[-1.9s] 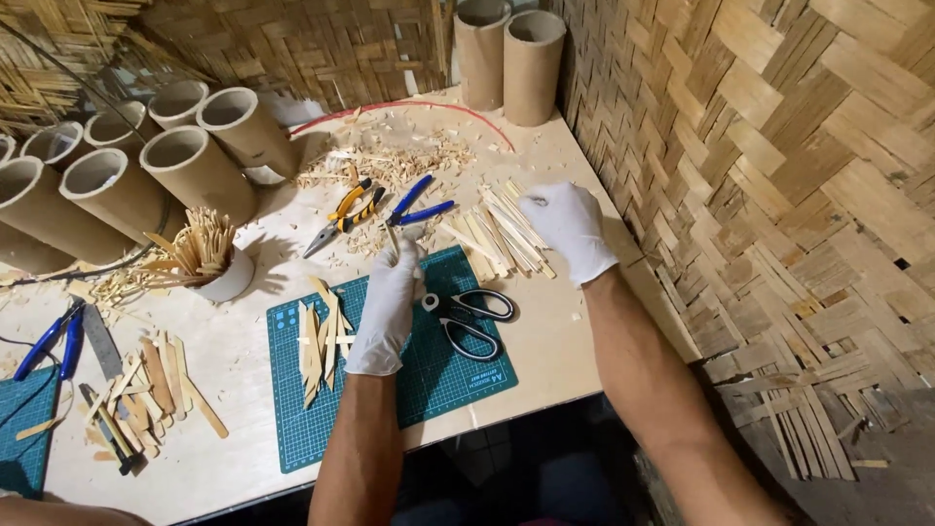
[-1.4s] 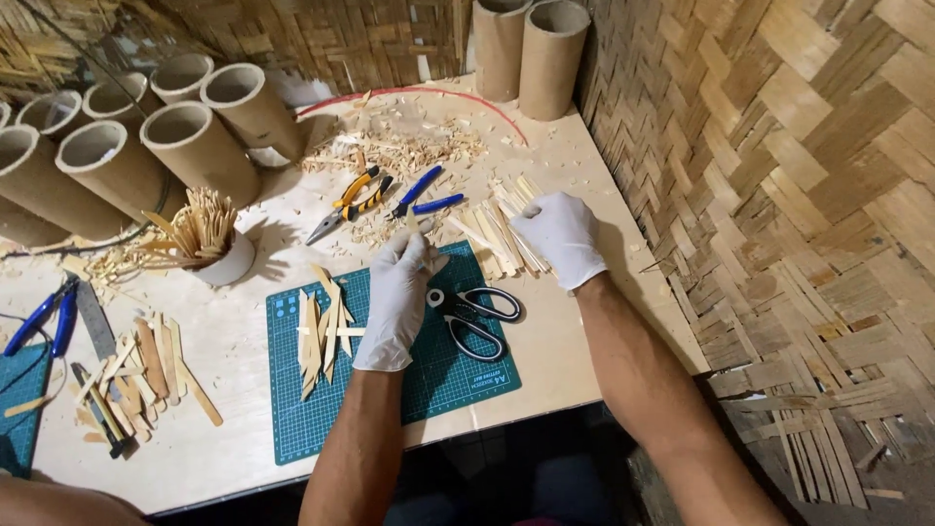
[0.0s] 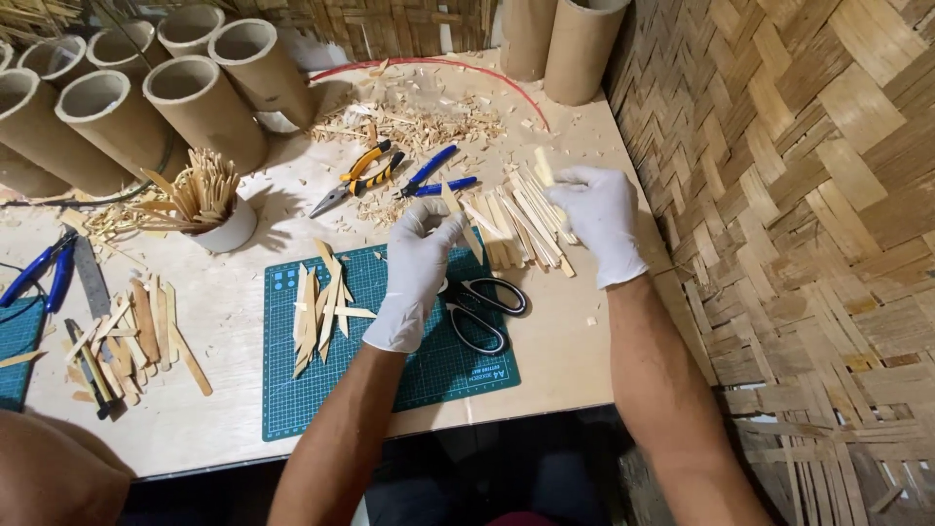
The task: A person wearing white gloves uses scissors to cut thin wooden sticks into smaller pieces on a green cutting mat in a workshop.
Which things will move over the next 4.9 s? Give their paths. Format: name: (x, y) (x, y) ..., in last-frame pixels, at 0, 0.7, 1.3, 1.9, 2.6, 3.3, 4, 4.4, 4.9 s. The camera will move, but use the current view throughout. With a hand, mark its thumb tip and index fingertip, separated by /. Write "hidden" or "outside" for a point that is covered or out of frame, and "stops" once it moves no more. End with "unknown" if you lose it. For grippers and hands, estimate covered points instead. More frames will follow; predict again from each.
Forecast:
pointed wooden stick: (462, 222) (459, 225) (455, 223) (431, 217) (432, 215) (438, 219) (439, 223) (439, 228) (433, 234)
flat wooden craft stick: (548, 175) (515, 201) (465, 233) (445, 226) (445, 219) (448, 223) (450, 228) (452, 233) (445, 238)
left hand: (466, 214)/(462, 213) (468, 221)/(456, 215) (463, 222)/(451, 210) (442, 220)/(433, 195) (430, 209)/(420, 192) (431, 209)/(426, 194) (434, 219)/(428, 195) (428, 228)/(424, 201) (423, 236)/(415, 210)
right hand: (552, 198)/(558, 177) (520, 205)/(517, 192) (463, 230)/(457, 208) (452, 238)/(448, 224) (441, 230)/(443, 213) (445, 236)/(451, 213) (446, 235)/(451, 220) (451, 241)/(457, 230) (450, 246)/(454, 235)

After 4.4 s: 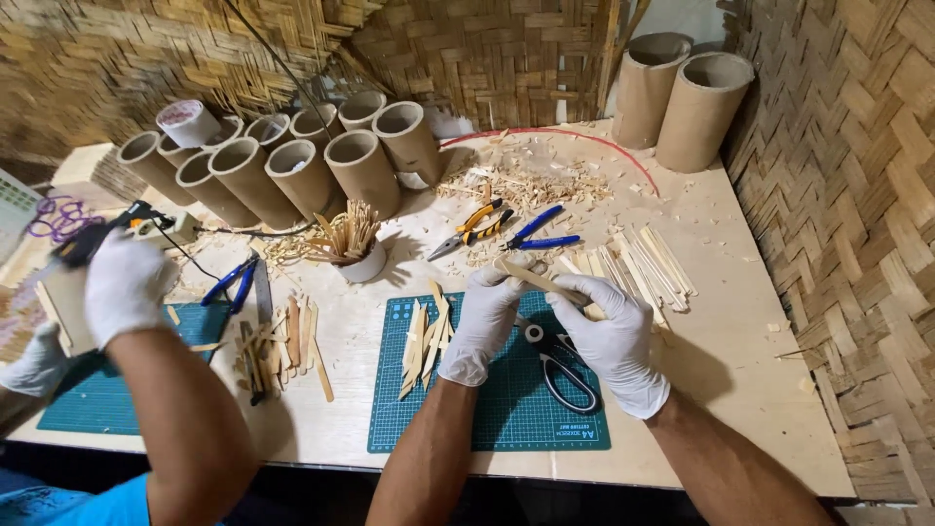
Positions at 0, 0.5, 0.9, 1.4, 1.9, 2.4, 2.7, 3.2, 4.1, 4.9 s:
pointed wooden stick: (539, 282) (533, 287) (534, 288) (531, 288) (518, 280) (524, 285) (528, 286) (537, 303) (534, 305) (547, 288)
flat wooden craft stick: (551, 288) (543, 292) (544, 292) (540, 292) (527, 283) (532, 289) (538, 290) (543, 309) (540, 311) (548, 292)
left hand: (529, 280)/(527, 256) (523, 287)/(517, 264) (520, 288)/(517, 263) (520, 289)/(514, 265) (501, 274)/(499, 263) (517, 280)/(509, 266) (523, 280)/(515, 266) (538, 295)/(532, 280) (523, 296)/(531, 278) (557, 284)/(546, 273)
right hand: (549, 295)/(556, 286) (549, 300)/(554, 290) (551, 299)/(554, 287) (550, 299)/(554, 289) (544, 309)/(561, 268) (550, 298)/(555, 284) (550, 301)/(555, 285) (544, 305)/(543, 299) (540, 315)/(547, 312) (543, 294)/(550, 289)

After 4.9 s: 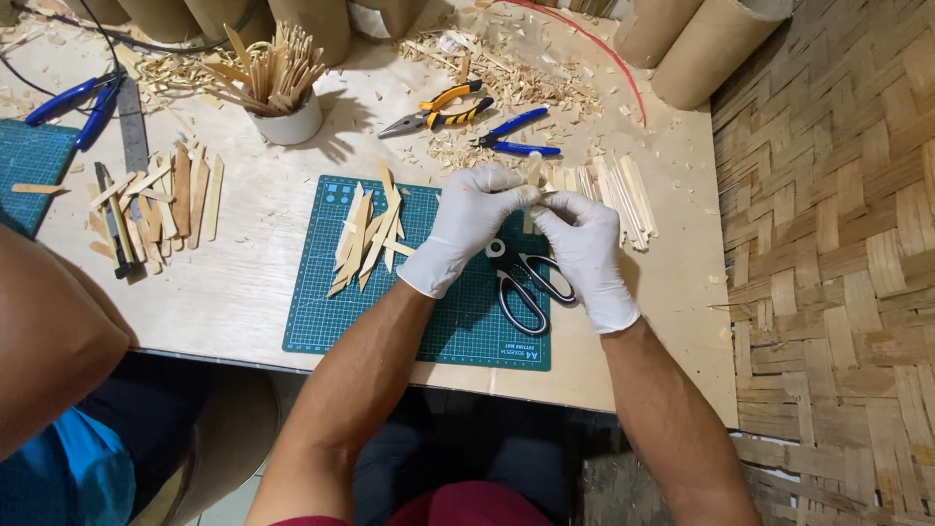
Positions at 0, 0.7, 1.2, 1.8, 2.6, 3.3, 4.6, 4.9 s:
pointed wooden stick: (530, 197) (526, 204) (525, 202) (526, 183) (529, 191) (517, 178) (525, 178) (534, 187)
left hand: (543, 195)/(531, 180) (532, 212)/(526, 198) (534, 209)/(524, 195) (543, 195)/(536, 179) (538, 207)/(536, 190) (513, 159)/(509, 176) (500, 153)/(497, 171) (534, 165)/(526, 185)
right hand: (525, 203)/(533, 199) (520, 208)/(524, 198) (519, 210)/(524, 200) (525, 206)/(531, 201) (523, 208)/(536, 206) (539, 214)/(552, 181) (541, 197)/(576, 164) (530, 202)/(553, 178)

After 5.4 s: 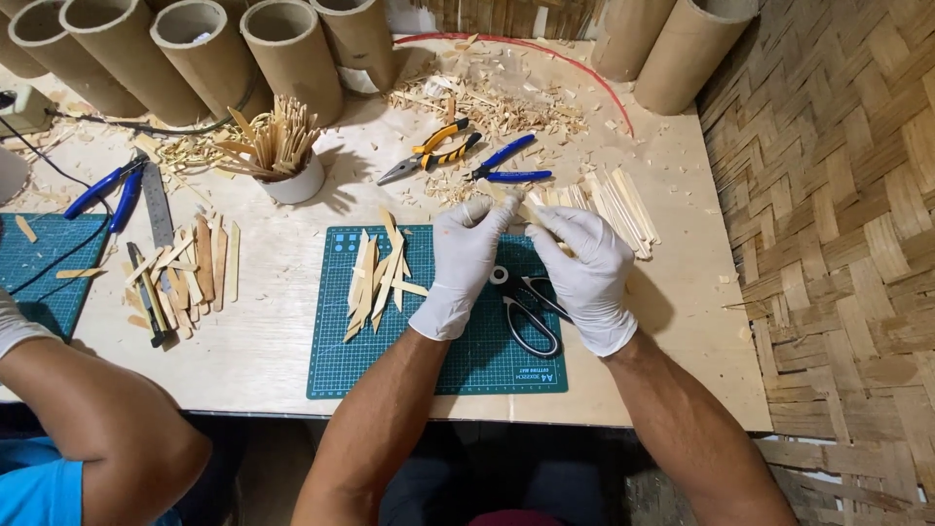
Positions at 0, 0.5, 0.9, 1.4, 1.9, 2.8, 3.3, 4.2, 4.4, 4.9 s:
pointed wooden stick: (513, 206) (519, 211) (523, 208) (516, 211) (519, 213) (524, 212) (479, 183) (504, 201) (509, 205) (516, 211)
flat wooden craft stick: (520, 210) (525, 216) (529, 213) (522, 217) (526, 219) (531, 216) (484, 186) (512, 204) (515, 208) (520, 214)
left hand: (523, 194)/(523, 213) (529, 192)/(528, 214) (513, 195)/(509, 176) (507, 193)/(504, 179) (505, 203)/(504, 184) (533, 202)/(517, 210) (481, 174)/(467, 189) (512, 190)/(492, 201) (508, 193)/(494, 204) (526, 202)/(512, 210)
right hand: (528, 224)/(538, 210) (530, 226)/(538, 213) (530, 225)/(541, 210) (521, 233)/(533, 211) (523, 231)/(535, 215) (538, 226)/(545, 210) (572, 260)/(594, 242) (528, 216)/(531, 198) (526, 217)/(530, 203) (532, 218)/(528, 212)

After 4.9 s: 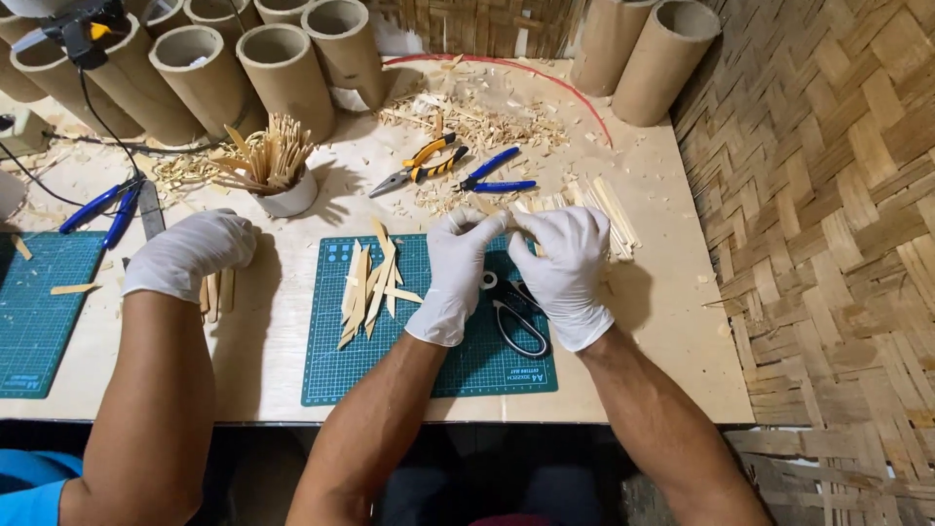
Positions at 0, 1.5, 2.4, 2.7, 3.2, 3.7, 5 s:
black and white scissors: (504, 300) (504, 300) (531, 303) (601, 280) (555, 287) stops
pointed wooden stick: (503, 218) (458, 190) (456, 188) (474, 198) (479, 205) (479, 205) (488, 212)
flat wooden craft stick: (507, 221) (465, 194) (463, 192) (479, 203) (484, 207) (483, 208) (491, 215)
left hand: (512, 209)/(500, 217) (460, 182)/(451, 197) (458, 180)/(455, 194) (481, 193)/(477, 207) (483, 195)/(478, 211) (484, 195)/(479, 211) (496, 207)/(486, 221)
right hand: (518, 224)/(515, 218) (516, 335)/(533, 295) (545, 366)/(546, 339) (613, 323)/(583, 296) (562, 321)/(555, 318) (547, 317)/(546, 315) (544, 324)/(550, 330)

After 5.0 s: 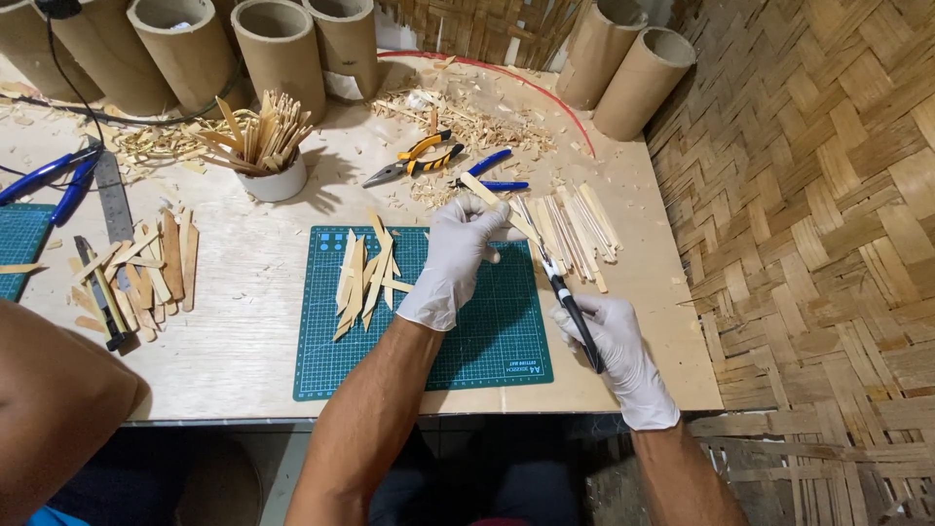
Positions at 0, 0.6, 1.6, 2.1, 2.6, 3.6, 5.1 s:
black and white scissors: (560, 285) (558, 282) (570, 274) (585, 189) (583, 181) (571, 187) (552, 185)
pointed wooden stick: (500, 206) (504, 211) (509, 215) (534, 230) (542, 254) (538, 226) (453, 178)
flat wooden craft stick: (503, 209) (507, 214) (511, 217) (535, 232) (542, 254) (541, 225) (456, 179)
left hand: (509, 201)/(497, 215) (516, 207)/(504, 220) (520, 209)/(507, 221) (543, 241)/(529, 245) (541, 258)/(530, 258) (532, 235)/(530, 228) (487, 181)/(483, 204)
right hand: (552, 316)/(555, 322) (549, 312)/(552, 318) (546, 304)/(552, 303) (540, 218)/(556, 191) (543, 225)/(555, 200) (538, 227)/(551, 203) (524, 206)/(534, 219)

